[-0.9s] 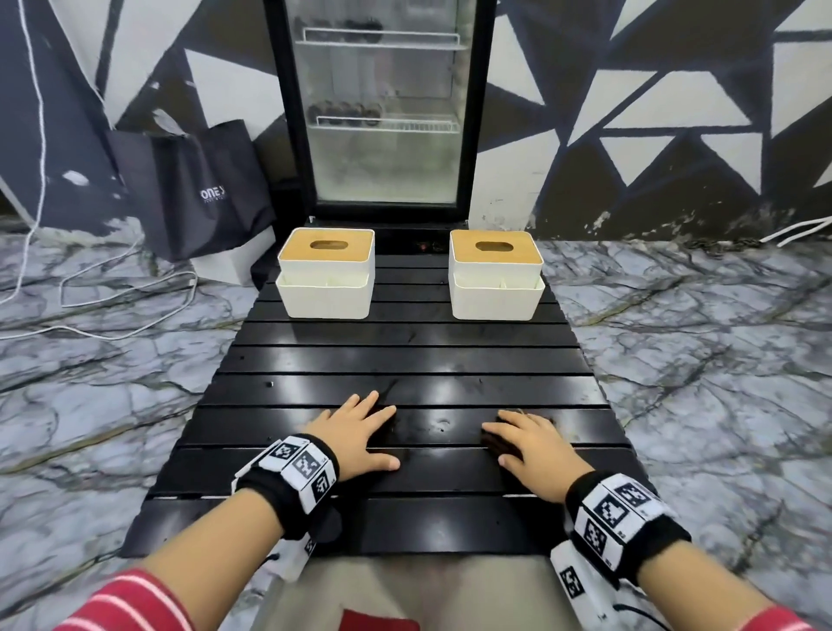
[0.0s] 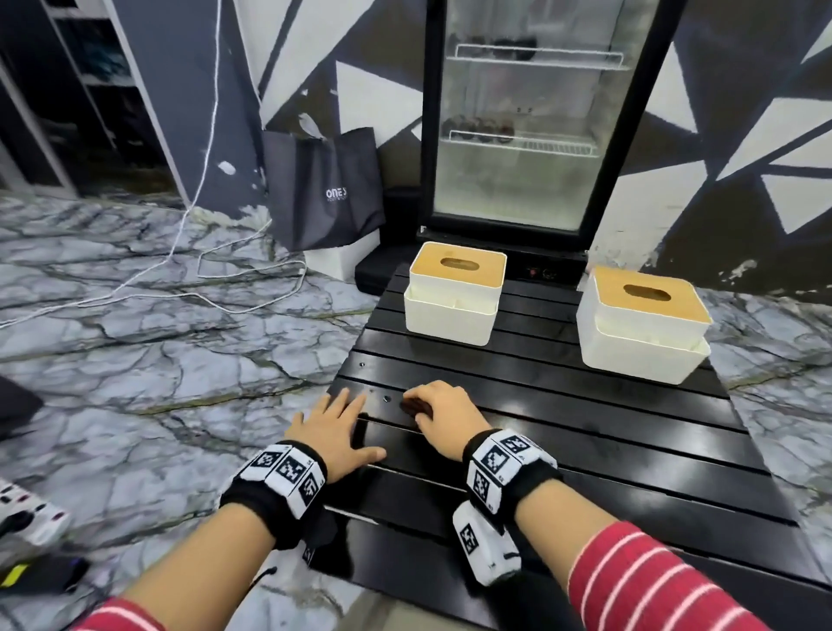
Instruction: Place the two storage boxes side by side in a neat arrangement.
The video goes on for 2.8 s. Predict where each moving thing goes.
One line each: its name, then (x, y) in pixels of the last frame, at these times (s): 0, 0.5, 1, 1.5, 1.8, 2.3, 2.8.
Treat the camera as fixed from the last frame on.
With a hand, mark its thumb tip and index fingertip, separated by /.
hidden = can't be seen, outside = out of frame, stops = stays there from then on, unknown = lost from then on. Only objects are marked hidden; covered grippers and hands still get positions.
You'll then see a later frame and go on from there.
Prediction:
small dark brown cloth: (416, 407) (378, 406) (370, 397) (369, 441) (397, 448) (519, 479) (644, 522)
left hand: (388, 450)/(366, 389) (366, 457)/(342, 388) (371, 461)/(343, 392) (366, 464)/(339, 393) (365, 464)/(336, 391) (506, 510)/(475, 425) (634, 582)/(596, 473)
right hand: (420, 413)/(400, 395) (384, 432)/(356, 393) (384, 418)/(356, 380) (378, 460)/(347, 424) (401, 479)/(363, 443) (537, 502)/(505, 450) (656, 545)/(627, 481)

